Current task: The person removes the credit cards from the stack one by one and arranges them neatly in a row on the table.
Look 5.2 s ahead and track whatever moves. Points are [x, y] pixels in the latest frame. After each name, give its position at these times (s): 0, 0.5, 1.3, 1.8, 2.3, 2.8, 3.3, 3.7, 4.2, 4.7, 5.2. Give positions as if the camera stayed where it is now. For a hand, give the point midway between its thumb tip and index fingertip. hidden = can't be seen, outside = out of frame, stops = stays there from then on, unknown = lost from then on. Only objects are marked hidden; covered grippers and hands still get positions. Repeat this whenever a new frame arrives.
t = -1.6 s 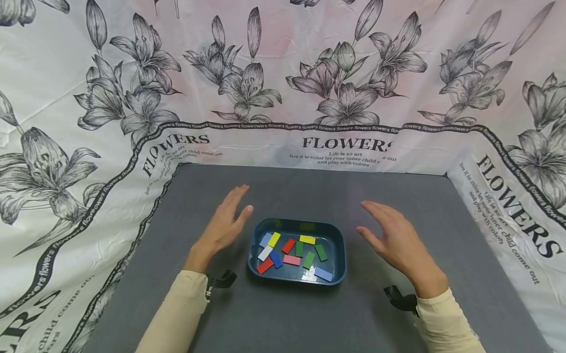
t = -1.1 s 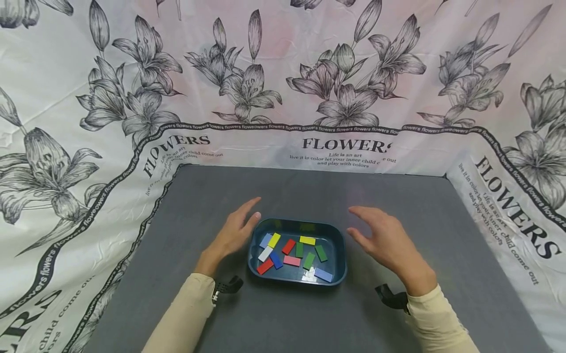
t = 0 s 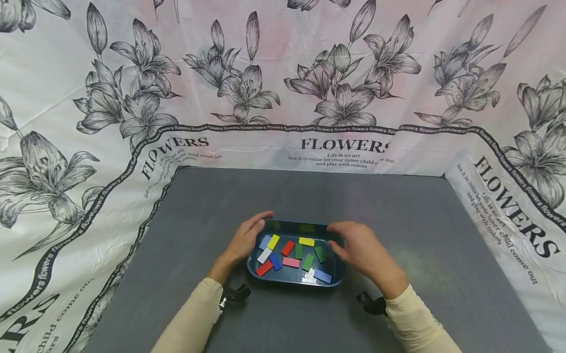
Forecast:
green domino block: [320, 254] [320, 254] hidden hidden hidden hidden hidden hidden [314, 242] [320, 235] [317, 230]
right hand: [333, 237] [325, 241] [319, 245] [319, 246] [318, 247] [319, 246] [319, 246] [318, 247] [320, 246] [318, 237] [320, 232]

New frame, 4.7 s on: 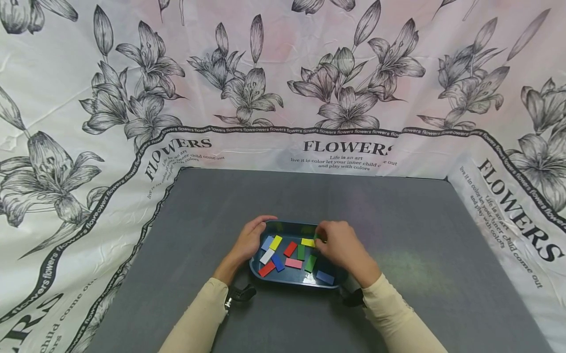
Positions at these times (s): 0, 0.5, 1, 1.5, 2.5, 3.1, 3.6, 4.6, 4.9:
green domino block: [323, 236] [320, 232] [323, 227] [334, 219] [357, 214] [359, 219] [358, 223] [356, 230] [356, 231]
right hand: [320, 239] [323, 234] [327, 228] [338, 221] [361, 216] [363, 218] [362, 222] [360, 229] [360, 230]

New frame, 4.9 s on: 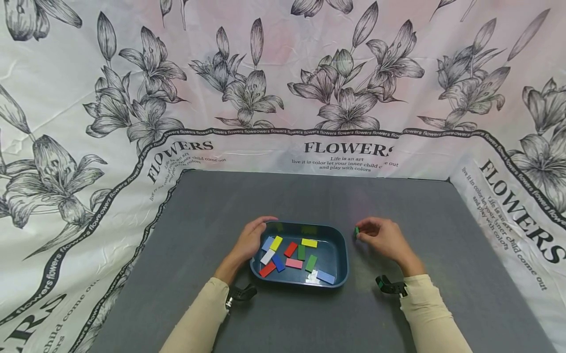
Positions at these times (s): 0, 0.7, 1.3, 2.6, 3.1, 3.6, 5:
right hand: [360, 232] [360, 232] [360, 232] [368, 229] [370, 225] [368, 221] [339, 223]

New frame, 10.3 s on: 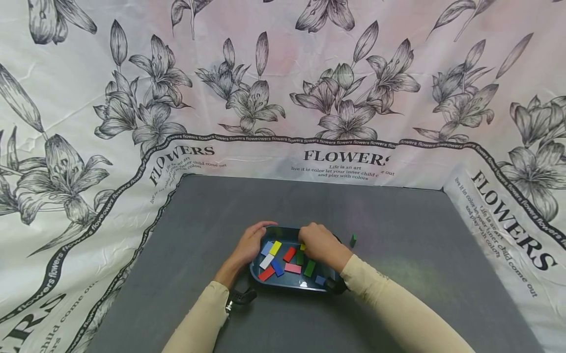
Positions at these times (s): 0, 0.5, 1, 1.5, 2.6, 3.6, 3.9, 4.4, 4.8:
yellow domino block: [303, 247] [303, 248] [303, 250] [303, 250] [303, 241] [309, 228] [313, 224] [327, 215] [340, 213]
right hand: [306, 248] [305, 247] [305, 247] [307, 248] [306, 240] [313, 228] [318, 225] [332, 218] [344, 215]

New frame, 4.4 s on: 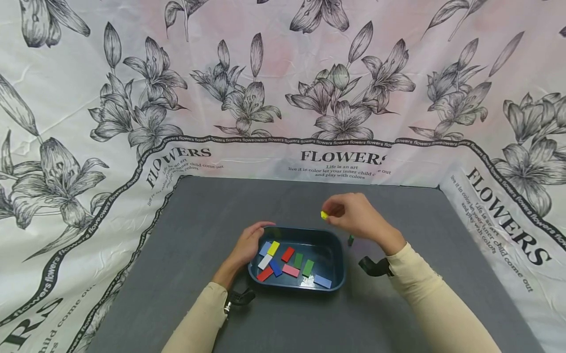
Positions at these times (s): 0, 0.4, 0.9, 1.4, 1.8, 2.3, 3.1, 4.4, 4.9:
yellow domino block: [325, 215] [337, 212] [355, 214] [365, 219] [369, 226] [366, 233] [362, 239] stops
right hand: [329, 217] [341, 214] [358, 215] [368, 220] [372, 226] [369, 232] [364, 237] stops

